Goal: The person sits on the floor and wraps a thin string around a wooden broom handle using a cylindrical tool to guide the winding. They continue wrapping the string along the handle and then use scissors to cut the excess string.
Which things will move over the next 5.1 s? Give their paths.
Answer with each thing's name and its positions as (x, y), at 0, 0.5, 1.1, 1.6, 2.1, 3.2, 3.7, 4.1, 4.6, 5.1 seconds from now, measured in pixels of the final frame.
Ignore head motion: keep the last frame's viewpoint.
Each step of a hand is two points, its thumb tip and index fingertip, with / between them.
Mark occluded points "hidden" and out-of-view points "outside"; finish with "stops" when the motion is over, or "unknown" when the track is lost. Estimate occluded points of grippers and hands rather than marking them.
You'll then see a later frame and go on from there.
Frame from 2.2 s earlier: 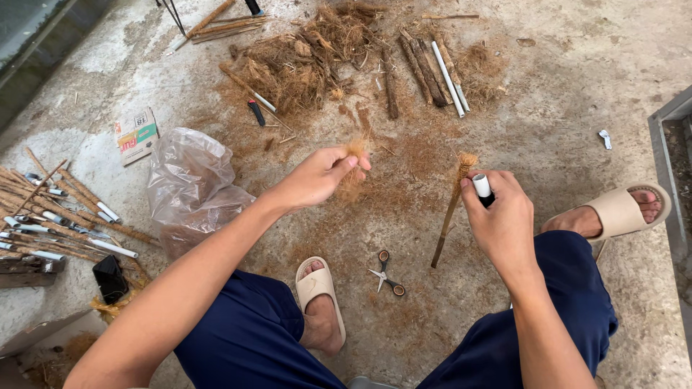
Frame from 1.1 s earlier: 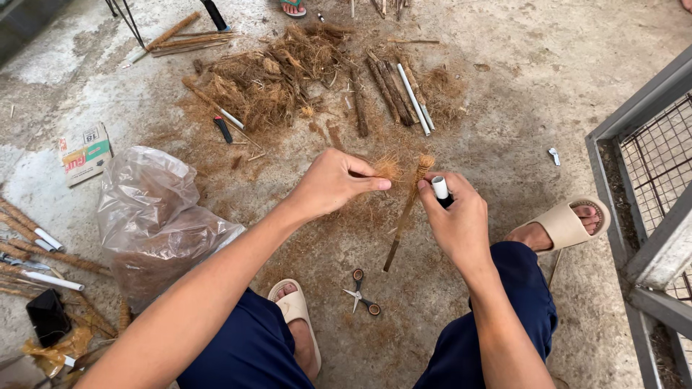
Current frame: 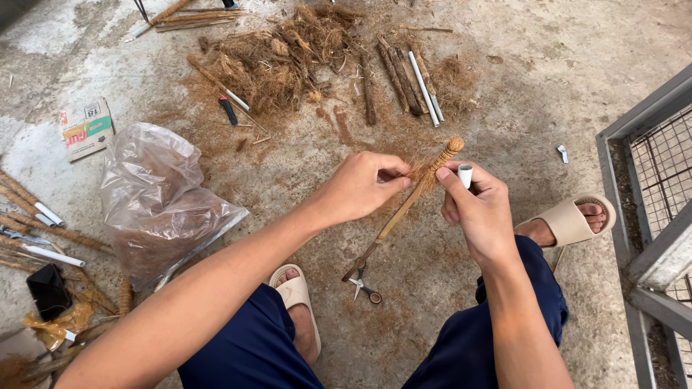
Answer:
fiber-wrapped wooden stick: (402, 209) (401, 206) (401, 203) (411, 198) (394, 205) (415, 187) (411, 189) (410, 195) (407, 223) (400, 229)
white tube spool of black thread: (465, 177) (470, 175) (468, 176) (475, 174) (470, 175) (474, 176) (483, 175) (462, 184) (448, 207) (443, 218)
tuft of coconut fiber: (422, 175) (425, 173) (423, 179) (426, 183) (414, 176) (428, 181) (412, 179) (399, 206) (403, 224) (399, 221)
left hand: (407, 183)/(411, 176) (411, 178)/(413, 169) (424, 183)/(427, 173) (425, 185)/(429, 170) (407, 156)/(405, 149) (427, 190)/(415, 174) (405, 176)/(405, 170) (386, 229)/(384, 218) (395, 236)/(397, 222) (398, 244)/(391, 225)
right hand: (444, 172)/(439, 171) (449, 168)/(445, 166) (447, 170)/(444, 169) (455, 168)/(452, 165) (449, 168)/(445, 167) (456, 169)/(450, 166) (463, 165)/(458, 164) (442, 179)/(439, 179) (426, 209)/(423, 208) (420, 220)/(421, 222)

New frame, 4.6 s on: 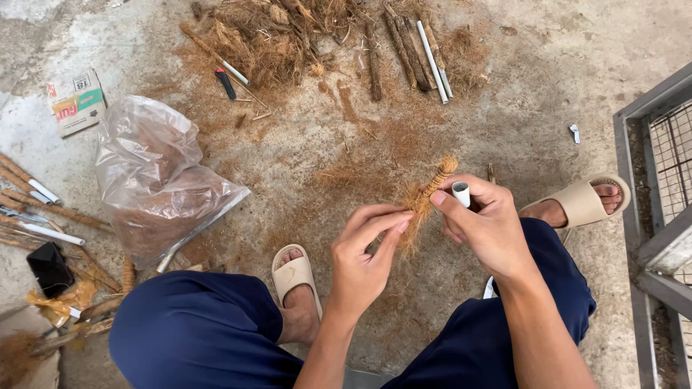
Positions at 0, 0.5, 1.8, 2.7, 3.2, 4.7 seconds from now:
fiber-wrapped wooden stick: (417, 212) (411, 219) (385, 253) (385, 242) (385, 260) (392, 225)
white tube spool of black thread: (462, 196) (456, 207) (421, 212) (429, 218) (424, 226) (435, 228)
tuft of coconut fiber: (414, 214) (411, 212) (392, 215) (397, 223) (394, 240) (397, 233)
left hand: (405, 226)/(408, 212) (408, 235)/(403, 217) (390, 220)/(389, 209) (393, 226)/(384, 216) (382, 227)/(375, 221) (395, 226)/(386, 218)
right hand: (438, 197)/(435, 196) (431, 209)/(431, 211) (398, 231)/(400, 203) (406, 221)/(407, 218) (397, 229)/(403, 228) (407, 228)/(409, 222)

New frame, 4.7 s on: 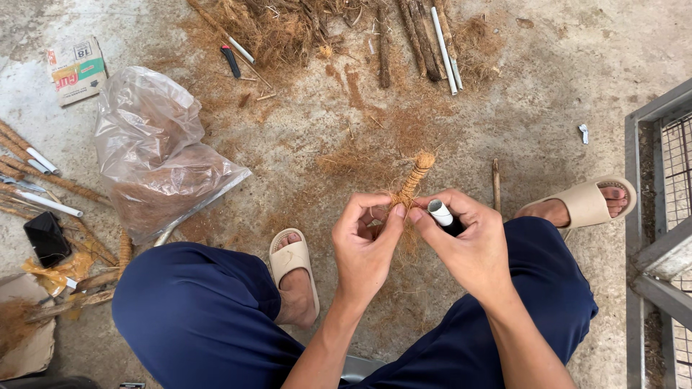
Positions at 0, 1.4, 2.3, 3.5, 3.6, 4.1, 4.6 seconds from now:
fiber-wrapped wooden stick: (398, 211) (410, 223) (398, 204) (397, 245) (397, 247) (405, 245) (405, 254)
white tube spool of black thread: (442, 216) (468, 203) (437, 219) (443, 213) (445, 211) (466, 223) (449, 207)
tuft of coconut fiber: (403, 219) (423, 232) (400, 206) (400, 242) (400, 245) (416, 246) (414, 245)
left hand: (401, 212)/(393, 203) (426, 230)/(415, 204) (404, 211)/(394, 195) (389, 221)/(401, 233) (397, 223)/(401, 236) (421, 251)/(424, 249) (403, 234)/(415, 238)
right hand: (413, 214)/(416, 208) (442, 207)/(446, 208) (412, 209)/(433, 197) (418, 213)/(425, 211) (418, 213)/(422, 208) (438, 230)/(429, 221) (444, 207)/(441, 218)

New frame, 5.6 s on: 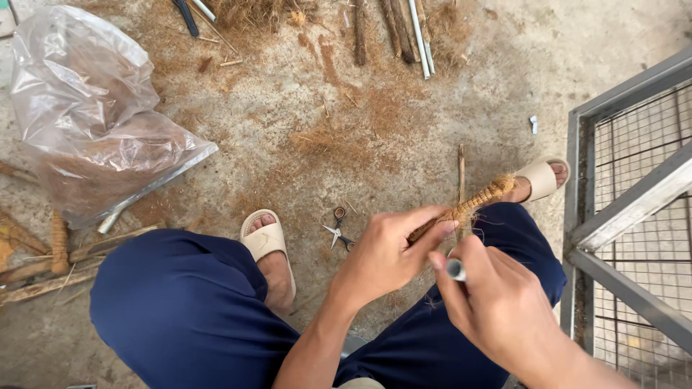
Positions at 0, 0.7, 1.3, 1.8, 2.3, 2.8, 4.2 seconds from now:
fiber-wrapped wooden stick: (430, 227) (446, 293) (394, 220) (422, 302) (350, 322) (442, 263) (462, 255)
white tube spool of black thread: (457, 270) (431, 238) (412, 282) (483, 222) (427, 246) (530, 285) (557, 276)
tuft of coconut fiber: (452, 219) (464, 305) (410, 216) (438, 319) (444, 288) (450, 258) (465, 271)
left hand: (452, 234)/(450, 218) (468, 302)/(473, 295) (406, 223)/(416, 217) (454, 315)/(461, 302) (479, 281)/(471, 273) (459, 265)/(455, 234) (452, 256)/(445, 239)
right hand: (444, 268)/(464, 268) (423, 255)/(451, 247) (398, 277)/(423, 281) (454, 245)/(489, 253) (465, 265)/(469, 254) (478, 276)/(509, 250) (504, 259)/(509, 266)

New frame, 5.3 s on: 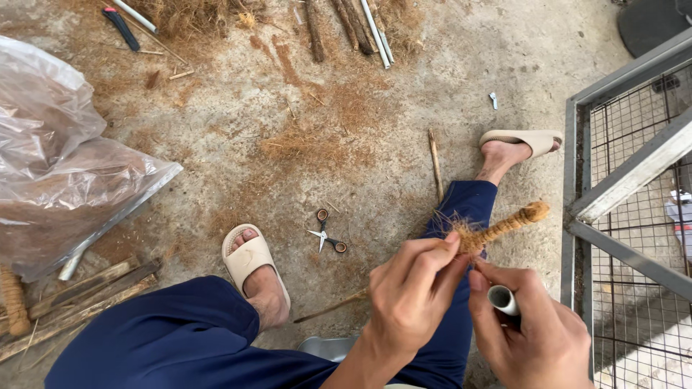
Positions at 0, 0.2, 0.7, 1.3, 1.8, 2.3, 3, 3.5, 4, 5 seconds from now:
fiber-wrapped wooden stick: (449, 249) (441, 251) (441, 272) (444, 242) (434, 263) (435, 290) (441, 275) (436, 276) (435, 241) (440, 245)
white tube spool of black thread: (505, 303) (508, 291) (524, 292) (514, 243) (498, 244) (485, 223) (496, 226) (420, 238) (500, 263) (508, 245)
tuft of coconut fiber: (463, 240) (462, 240) (462, 269) (458, 253) (466, 266) (446, 292) (450, 298) (464, 289) (451, 239) (452, 266)
left hand: (469, 252)/(453, 245) (460, 251)/(443, 239) (466, 281)/(442, 263) (450, 258)/(448, 242) (454, 264)/(448, 251) (430, 263)/(441, 271) (439, 272)/(451, 274) (465, 273)/(458, 262) (449, 246)/(447, 235) (451, 253)/(456, 259)
right hand: (471, 279)/(486, 266) (476, 277)/(490, 267) (489, 292)/(489, 281) (484, 254)/(489, 259) (470, 249)/(469, 240) (479, 235)/(479, 244) (479, 254)/(483, 253) (452, 258)/(438, 233) (467, 260)/(491, 243) (486, 246)/(486, 248)

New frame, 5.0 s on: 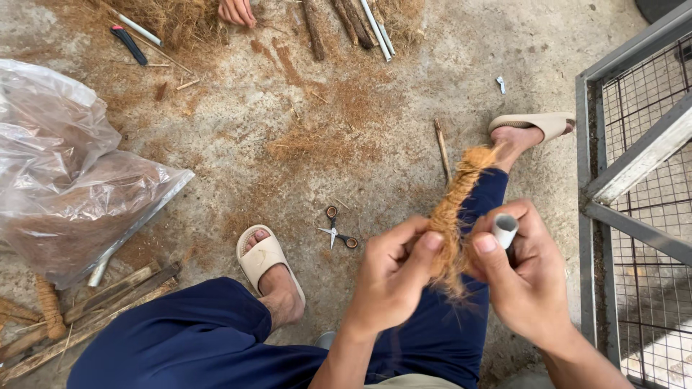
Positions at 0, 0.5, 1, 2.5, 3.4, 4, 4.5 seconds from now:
fiber-wrapped wooden stick: (435, 238) (469, 300) (465, 274) (450, 261) (417, 268) (426, 243) (432, 252)
white tube spool of black thread: (504, 232) (481, 237) (469, 264) (499, 216) (471, 224) (482, 216) (487, 226)
tuft of coconut fiber: (448, 257) (490, 321) hidden (430, 244) (395, 234) (408, 221) (415, 237)
left hand: (445, 244)/(453, 250) (490, 309)/(486, 300) (482, 281)/(473, 277) (429, 234)/(462, 264) (412, 232)/(418, 235) (414, 230)/(422, 226) (435, 248)/(416, 213)
right hand: (482, 235)/(482, 237) (483, 268)/(479, 261) (478, 274)/(484, 251) (468, 226)/(457, 229) (442, 236)/(433, 221) (452, 222)/(447, 230) (453, 227)/(449, 234)

